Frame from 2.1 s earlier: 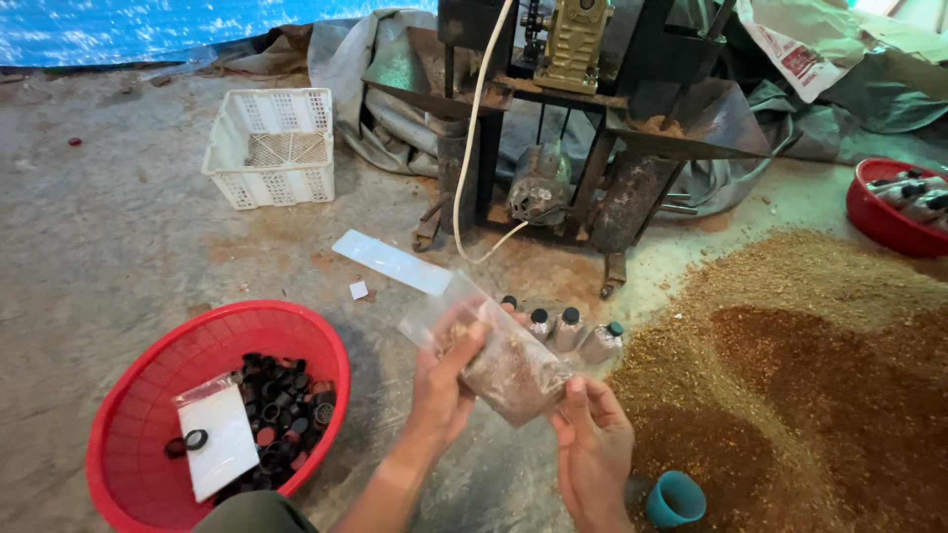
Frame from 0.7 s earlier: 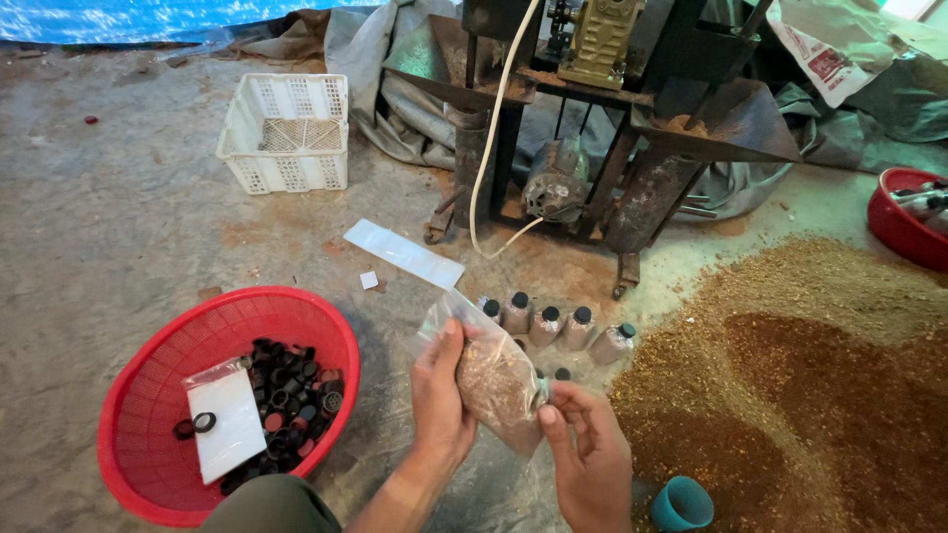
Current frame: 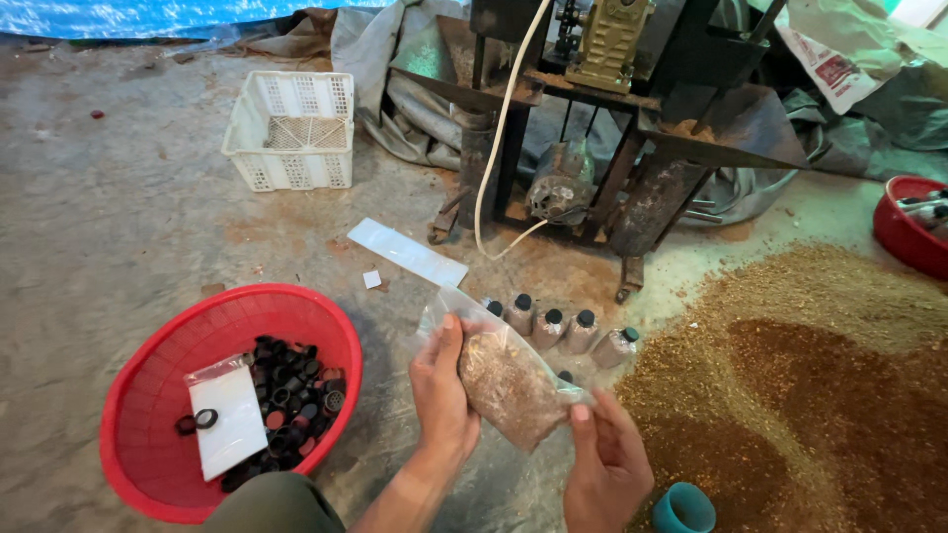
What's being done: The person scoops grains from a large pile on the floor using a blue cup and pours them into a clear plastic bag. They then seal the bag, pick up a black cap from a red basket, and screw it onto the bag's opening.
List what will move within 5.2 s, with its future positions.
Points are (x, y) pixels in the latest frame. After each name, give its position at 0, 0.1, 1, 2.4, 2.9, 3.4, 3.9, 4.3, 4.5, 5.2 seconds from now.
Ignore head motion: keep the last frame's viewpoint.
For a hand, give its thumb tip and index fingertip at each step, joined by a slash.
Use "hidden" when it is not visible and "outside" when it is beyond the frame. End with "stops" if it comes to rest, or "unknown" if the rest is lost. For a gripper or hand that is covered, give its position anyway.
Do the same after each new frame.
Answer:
clear plastic bag of grain: (502, 376) (501, 377) (488, 380) (482, 393) stops
left hand: (449, 321)/(474, 331) (447, 322)/(469, 331) (452, 328)/(472, 339) (458, 324)/(470, 337) (451, 316)/(467, 331) (465, 323)/(480, 350) (462, 318)/(478, 329) (461, 321)/(477, 342) stops
right hand: (578, 409)/(598, 391) (576, 412)/(614, 392) (543, 433)/(530, 394) (536, 461)/(525, 467) (530, 457)/(535, 441) (530, 461)/(515, 463) (535, 463)/(531, 425) (537, 456)/(524, 464) (543, 454)/(525, 460) (517, 460)/(520, 455)

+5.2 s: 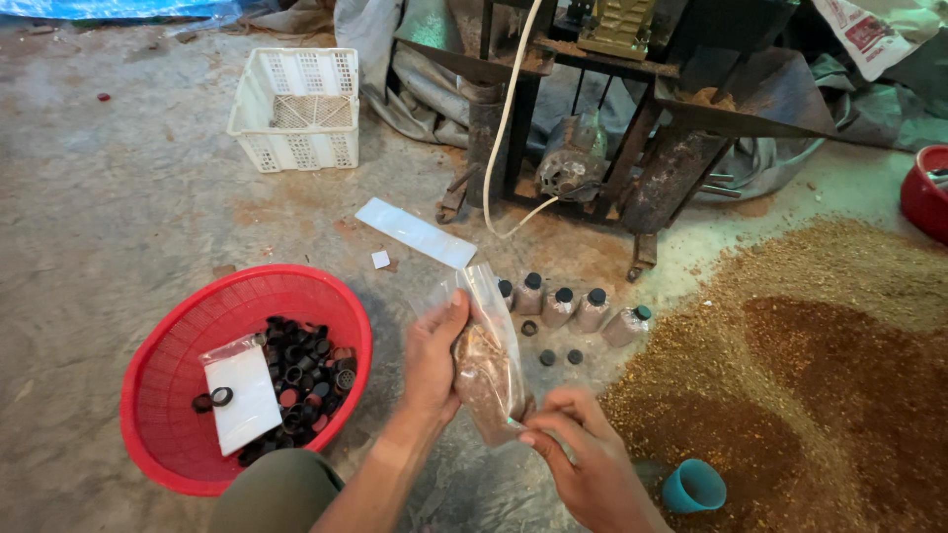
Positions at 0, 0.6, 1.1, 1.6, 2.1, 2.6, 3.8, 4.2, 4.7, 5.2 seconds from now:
clear plastic bag of grain: (487, 364) (517, 355) (533, 374) (531, 408) (503, 359) (518, 365) (521, 376) (522, 376) (511, 376) (510, 374)
left hand: (462, 296)/(479, 319) (507, 301)/(506, 339) (529, 411)/(564, 315) (547, 369)/(550, 378) (481, 307)/(488, 309) (499, 327)/(502, 315) (475, 321)/(492, 336) (481, 319)/(497, 337) stops
right hand: (525, 437)/(528, 431) (549, 414)/(547, 381) (582, 386)/(530, 373) (540, 406)/(484, 429) (565, 395)/(575, 371) (605, 389)/(615, 379) (593, 402)/(622, 384) (589, 400)/(587, 372) (564, 409)/(550, 379) (565, 410)/(550, 386)

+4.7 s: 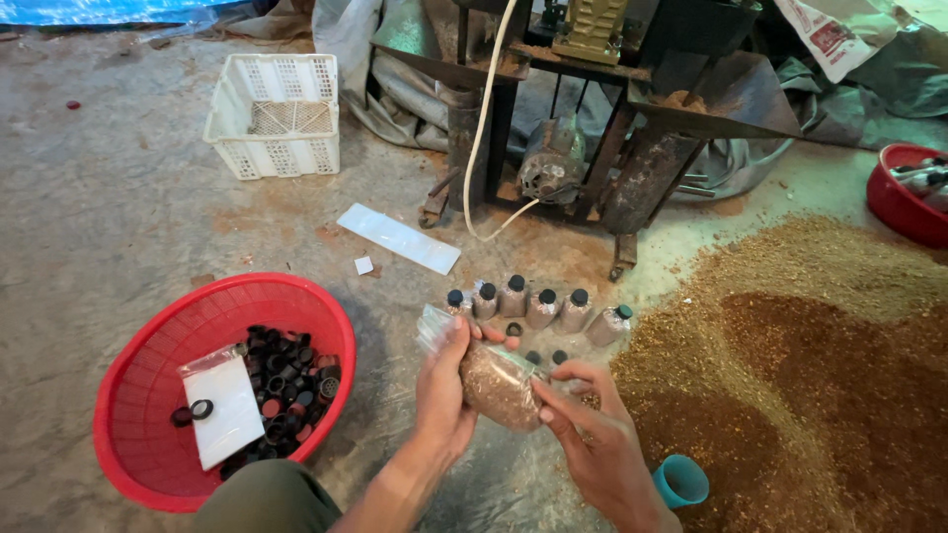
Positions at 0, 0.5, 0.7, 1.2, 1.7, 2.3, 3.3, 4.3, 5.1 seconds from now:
clear plastic bag of grain: (493, 378) (493, 375) (495, 371) (499, 381) (496, 384) (491, 383) (485, 381) (491, 403) (479, 396)
left hand: (464, 320)/(478, 338) (466, 318)/(480, 333) (458, 314)/(472, 332) (466, 320)/(477, 340) (470, 323)/(485, 342) (464, 321)/(478, 340) (466, 317)/(480, 339) (490, 334)/(496, 354) (486, 326)/(490, 353)
right hand: (546, 408)/(532, 379) (547, 409)/(533, 386) (565, 394)/(553, 387) (567, 405)/(579, 404) (547, 409)/(536, 376) (534, 414)/(530, 396) (532, 430)/(518, 390) (523, 442)/(531, 459) (507, 453)/(510, 451)

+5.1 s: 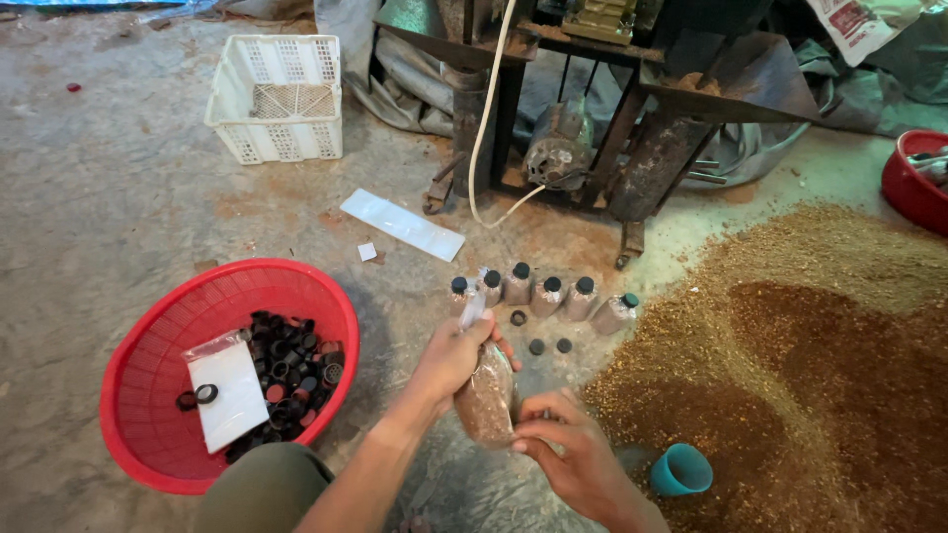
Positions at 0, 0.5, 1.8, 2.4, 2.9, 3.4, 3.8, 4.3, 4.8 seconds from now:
clear plastic bag of grain: (484, 383) (485, 383) (545, 409) (532, 393) (529, 428) (533, 423) (537, 417) (535, 421) (545, 417)
left hand: (492, 313)/(496, 340) (494, 315)/(499, 339) (557, 380)/(572, 345) (533, 378)/(517, 395) (530, 411)/(506, 429) (522, 418)/(523, 416) (518, 415)/(519, 416) (520, 425)/(522, 427) (532, 419)/(529, 421)
right hand: (513, 441)/(516, 440) (506, 445)/(518, 447) (571, 391)/(537, 367) (553, 392)/(548, 388) (545, 416)/(546, 414) (550, 428)/(551, 410) (555, 413)/(553, 409) (548, 425)/(547, 424) (550, 413)/(568, 430)

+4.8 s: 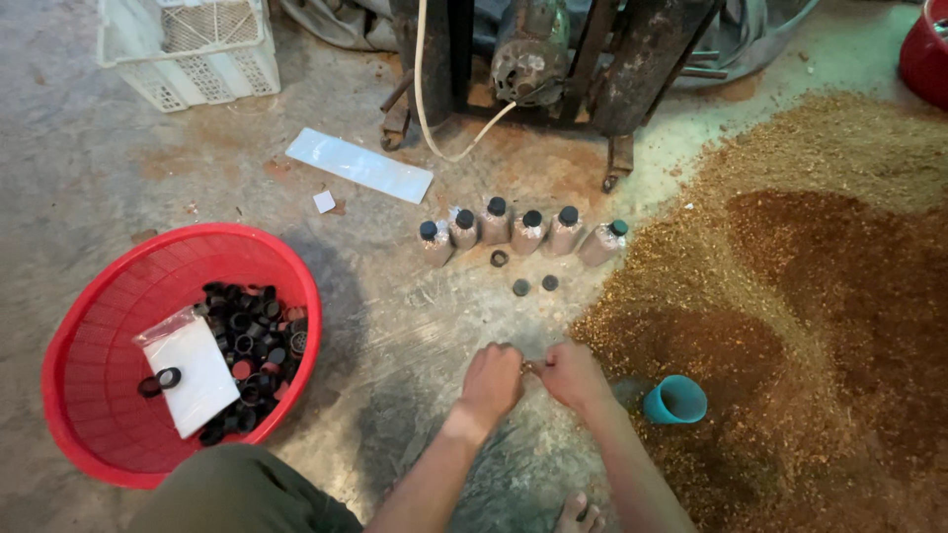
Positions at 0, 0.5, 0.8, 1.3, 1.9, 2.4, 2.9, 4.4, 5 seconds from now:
clear plastic bag of grain: (529, 369) (525, 382) (535, 369) (558, 332) (534, 353) (547, 346) (580, 356) (603, 355) (603, 371)
blue plastic cup: (674, 400) (674, 400) (674, 400) (674, 400) (674, 400) (674, 400) (676, 394) (686, 352) (732, 359)
left hand: (515, 373)/(513, 373) (508, 374)/(512, 371) (531, 376)/(527, 367) (543, 335)/(528, 346) (517, 338)/(514, 343) (527, 345)/(532, 351) (569, 361)/(583, 356) (586, 359)/(597, 335) (587, 374)/(608, 355)
right hand: (534, 365)/(554, 380) (531, 387)/(545, 400) (548, 367)/(551, 373) (581, 343)/(585, 338) (555, 357)/(561, 350) (612, 378)/(610, 391) (648, 393)/(693, 395) (665, 350)/(707, 359) (700, 360)/(758, 364)

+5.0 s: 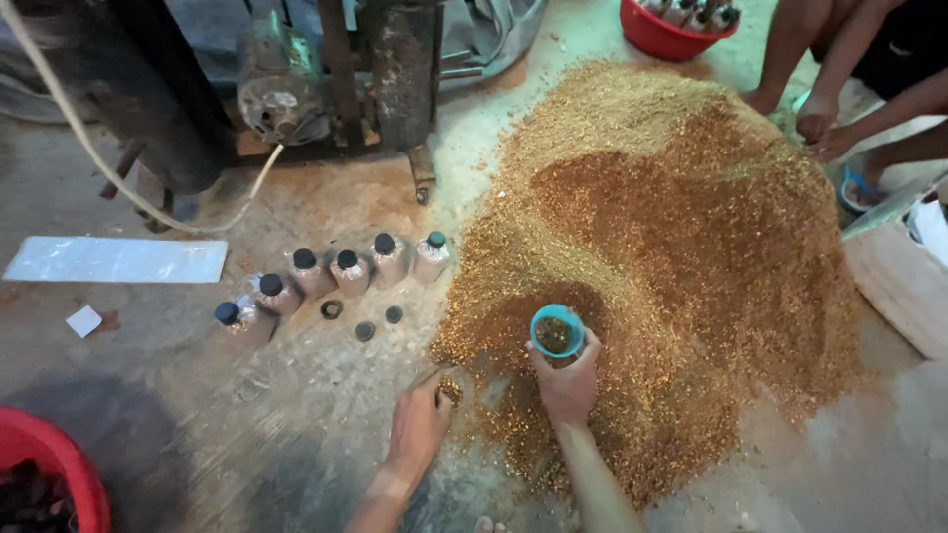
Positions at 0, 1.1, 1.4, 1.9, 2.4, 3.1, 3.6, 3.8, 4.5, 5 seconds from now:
clear plastic bag of grain: (450, 391) (448, 406) (446, 407) (455, 403) (451, 402) (437, 391) (355, 395) (337, 413) (325, 424) (318, 409)
blue plastic cup: (555, 333) (474, 399) (470, 396) (476, 385) (551, 365) (538, 378) stops
left hand: (436, 401)/(452, 372) (463, 398)/(454, 402) (458, 403)/(454, 406) (467, 411)/(459, 404) (442, 404)/(453, 386) (416, 403)/(442, 371) (336, 400)/(345, 394) (321, 417)/(327, 407) (310, 416)/(323, 419) (304, 418)/(288, 411)
right hand: (530, 345)/(578, 329) (491, 425)/(472, 375) (491, 419)/(469, 374) (498, 407)/(474, 367) (533, 367)/(576, 363) (468, 400)/(462, 402) (378, 380)/(392, 394) (356, 397)/(374, 410) (344, 404)/(352, 398) (336, 387)/(353, 395)

